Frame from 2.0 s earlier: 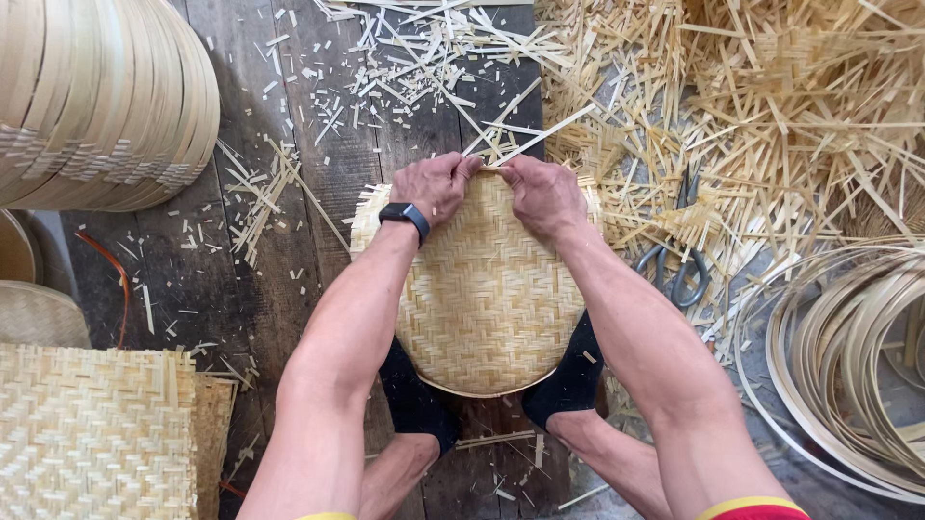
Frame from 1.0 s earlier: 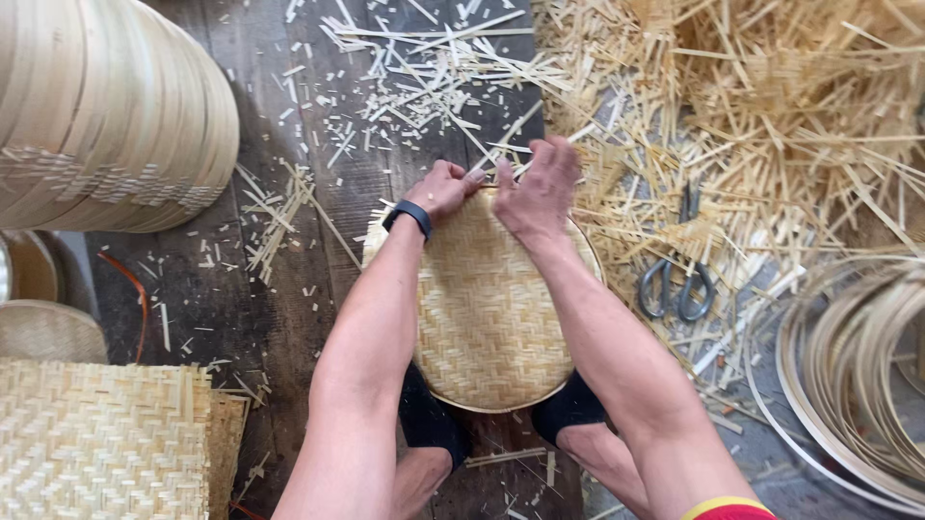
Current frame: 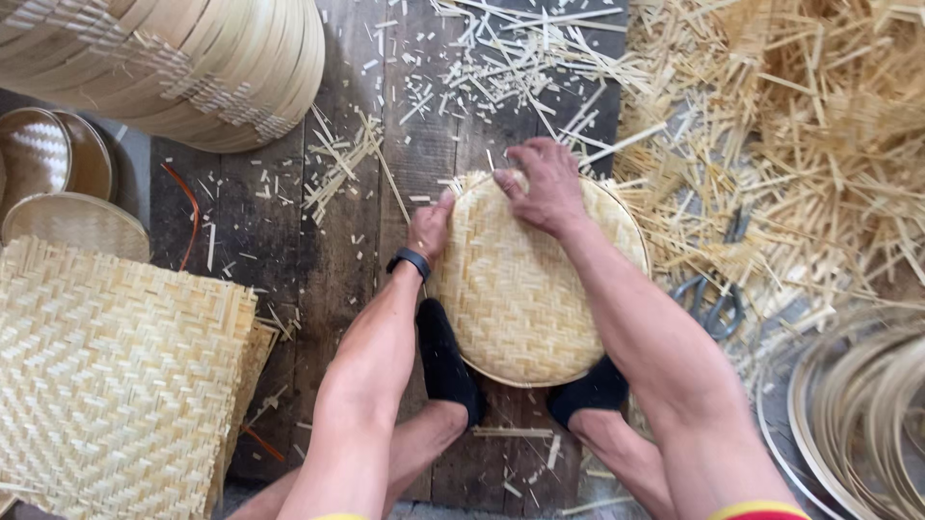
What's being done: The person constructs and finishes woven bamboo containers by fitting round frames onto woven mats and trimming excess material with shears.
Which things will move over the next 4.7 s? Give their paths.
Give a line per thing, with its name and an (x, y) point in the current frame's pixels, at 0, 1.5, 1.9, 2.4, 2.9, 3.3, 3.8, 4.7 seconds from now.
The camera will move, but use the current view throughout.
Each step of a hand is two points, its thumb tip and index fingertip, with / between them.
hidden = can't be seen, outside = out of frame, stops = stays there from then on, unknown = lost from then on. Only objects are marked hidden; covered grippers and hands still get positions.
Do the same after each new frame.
round woven bamboo tray: (535, 279) (522, 265) (521, 259) (534, 261) (524, 267) (530, 253) (525, 285) (523, 264)
round wooden mold with two cleats: hidden hidden hidden (538, 250) (524, 265) (531, 250) (525, 284) (523, 264)
left hand: (446, 190)/(453, 215) (410, 286)/(433, 300) (417, 215)/(428, 231) (372, 192)/(419, 185) (487, 255)/(430, 233) (492, 277)/(451, 224) (497, 292)/(476, 240) (561, 308)/(578, 253)
right hand: (494, 179)/(512, 159) (618, 269)/(647, 263) (632, 197)/(622, 226) (737, 222)/(698, 205) (592, 264)/(631, 226) (572, 265)/(583, 206) (611, 282)/(619, 261) (710, 316)/(705, 314)

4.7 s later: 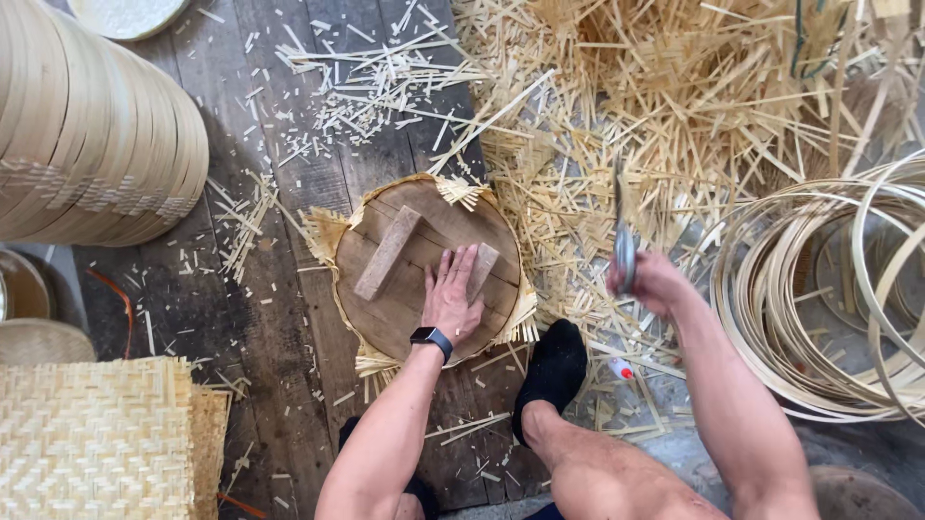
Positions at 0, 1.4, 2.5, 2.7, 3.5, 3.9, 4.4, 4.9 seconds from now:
round woven bamboo tray: (428, 272) (425, 275) (430, 288) (428, 289) (424, 299) stops
round wooden mold with two cleats: (428, 272) (425, 275) (430, 288) (428, 289) (424, 299) stops
metal shears: (623, 238) (537, 244) (507, 227) (564, 251) (508, 243) (507, 236) (500, 233) (482, 225)
left hand: (478, 301)/(472, 246) (476, 303)/(469, 250) (450, 346)/(476, 305) (475, 334)/(440, 276) (471, 261)/(388, 267) (477, 272)/(397, 265) (486, 292)/(406, 258) (486, 315)/(421, 255)
right hand: (615, 263)/(612, 263) (547, 252)/(570, 248) (530, 233)/(554, 226) (564, 245)/(591, 240) (527, 256)/(548, 245) (523, 247)/(547, 233) (512, 244)/(535, 225) (536, 224)/(535, 223)

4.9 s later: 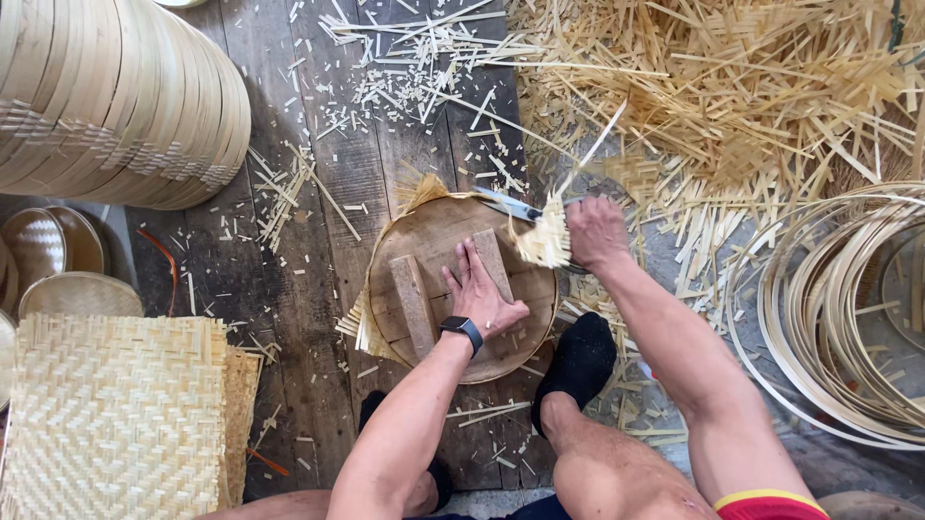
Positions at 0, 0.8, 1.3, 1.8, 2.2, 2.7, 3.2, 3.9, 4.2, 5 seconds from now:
metal shears: (528, 214) (576, 236) (558, 229) (565, 229) (569, 232) (567, 230) (558, 238) (549, 235) (548, 231) (581, 228)
left hand: (523, 307)/(463, 239) (517, 327)/(475, 247) (506, 334)/(488, 257) (495, 333)/(502, 273) (476, 343)/(501, 297) (466, 353)/(499, 311) (463, 253)/(398, 264) (508, 271)/(427, 251) (517, 286)/(438, 246) (510, 322)/(463, 244)
right hand: (584, 217)/(583, 216) (629, 258)/(631, 234) (588, 246)/(609, 214) (572, 237)/(597, 224) (581, 240)/(607, 226) (576, 245)/(605, 228) (578, 249)/(604, 238) (574, 238)/(587, 232) (557, 243)/(582, 225) (592, 226)/(610, 237)

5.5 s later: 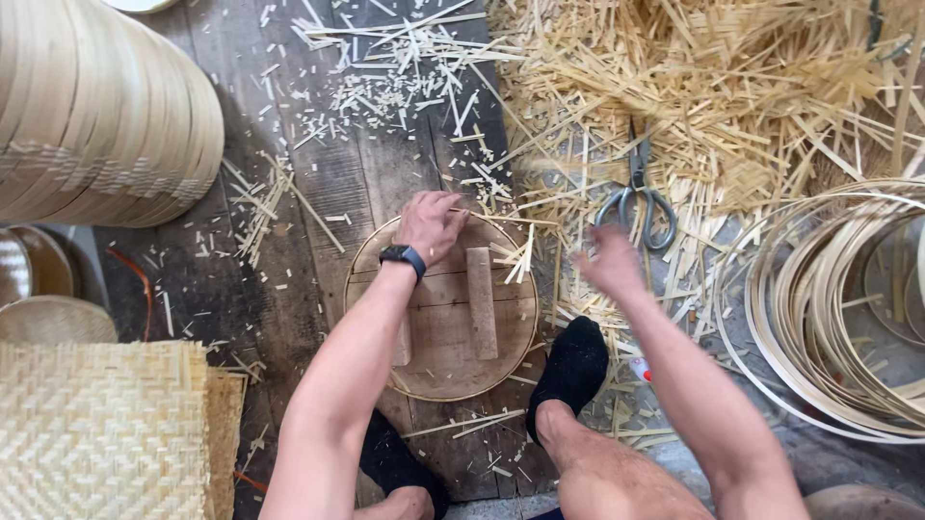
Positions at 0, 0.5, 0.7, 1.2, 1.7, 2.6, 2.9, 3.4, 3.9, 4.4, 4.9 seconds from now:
round woven bamboo tray: (441, 305) (446, 306) (447, 304) (444, 304) (444, 305) (458, 252) (452, 263) (457, 218) (486, 232) (290, 207) (439, 251)
round wooden mold with two cleats: (441, 305) (447, 308) (448, 306) (444, 306) (447, 306) (458, 254) (453, 260) (477, 229) (527, 246) (495, 255) (472, 233)
left hand: (467, 213)/(459, 199) (493, 223)/(476, 217) (492, 222)/(478, 214) (378, 247)/(366, 242) (356, 319)/(355, 323) (446, 344)/(437, 344) (385, 308)/(383, 311) (385, 284)/(384, 249) (424, 262)/(423, 216) (127, 212)/(141, 208) (332, 210)/(333, 211)
right hand: (578, 258)/(594, 237) (531, 283)/(539, 285) (532, 282)/(542, 283) (532, 304)/(538, 301) (528, 302)/(535, 301) (547, 279)/(554, 283) (504, 279)/(523, 253) (454, 266)/(465, 234) (529, 281)/(527, 248) (537, 306)/(530, 278) (569, 315)/(565, 308)

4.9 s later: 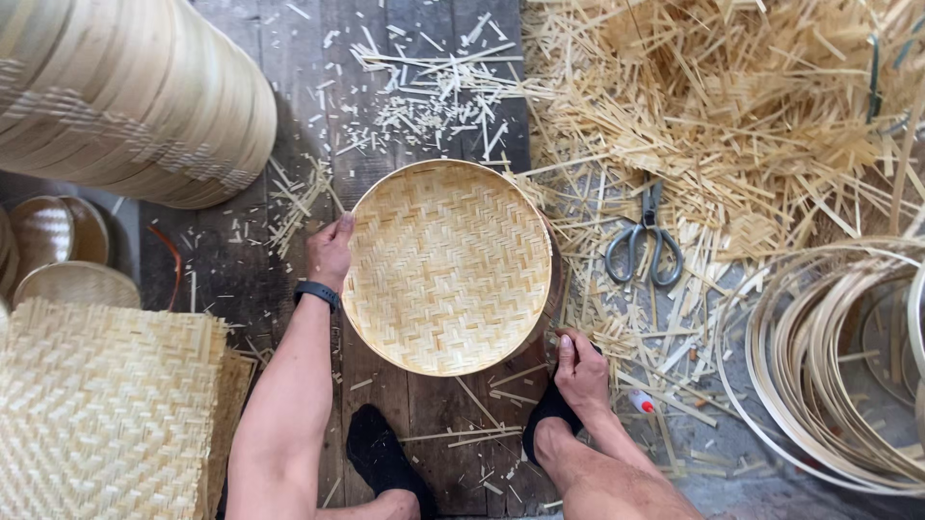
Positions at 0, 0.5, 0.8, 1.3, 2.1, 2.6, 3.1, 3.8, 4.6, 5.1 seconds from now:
round woven bamboo tray: (445, 267) (452, 258) (435, 257) (244, 9) outside hidden hidden hidden hidden hidden
square woven bamboo mat: (104, 415) (104, 415) (104, 415) (104, 415) (104, 415) (104, 415) outside outside (478, 280) (468, 286)
left hand: (350, 215)/(350, 217) (560, 292)/(548, 260) (468, 372)/(477, 332) (159, 142)/(163, 162) outside (225, 347)/(115, 322) (46, 426)/(63, 436) (14, 396)/(23, 424) (388, 295)/(371, 293) (381, 302)/(372, 305)
right hand: (565, 341)/(561, 334) (571, 342)/(571, 340) (568, 333)/(570, 333) (568, 323)/(569, 323) (565, 320)/(569, 318) (569, 317)/(572, 317) (574, 321)/(575, 321) (575, 328)/(578, 326) (573, 302)/(577, 293) (476, 331)/(478, 285)

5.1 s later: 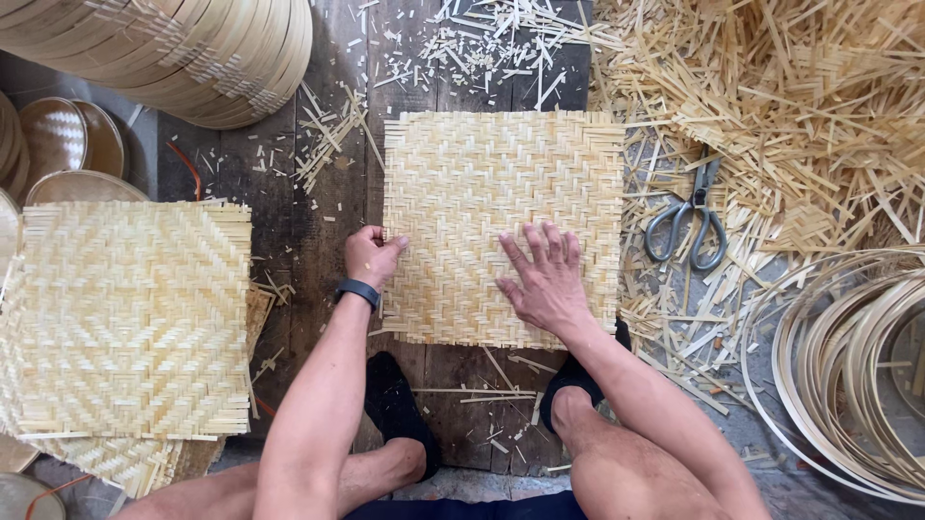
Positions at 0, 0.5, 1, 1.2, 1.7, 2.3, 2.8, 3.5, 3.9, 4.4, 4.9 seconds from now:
square woven bamboo mat: (503, 228) (551, 229) (507, 232) stops
thin bamboo hoop: hidden hidden hidden outside outside outside (602, 298) outside (575, 342) (555, 312) (550, 281)
left hand: (403, 238)/(393, 240) (522, 306)/(517, 307) (410, 241)/(393, 235) (407, 241)/(391, 229) (408, 219)/(358, 194) (450, 81)/(525, 84) (350, 190)/(387, 180) (520, 240)/(496, 286) (376, 176)/(399, 210) (369, 163)/(379, 210) (360, 151)/(374, 196)
right hand: (502, 278)/(509, 231) (500, 283)/(506, 235) (511, 282)/(519, 237) (673, 269)/(718, 242) outside (835, 423)/(840, 408) outside (579, 262)/(657, 270) (879, 179)/(778, 201) (861, 186)/(755, 199) (823, 185)/(741, 192)

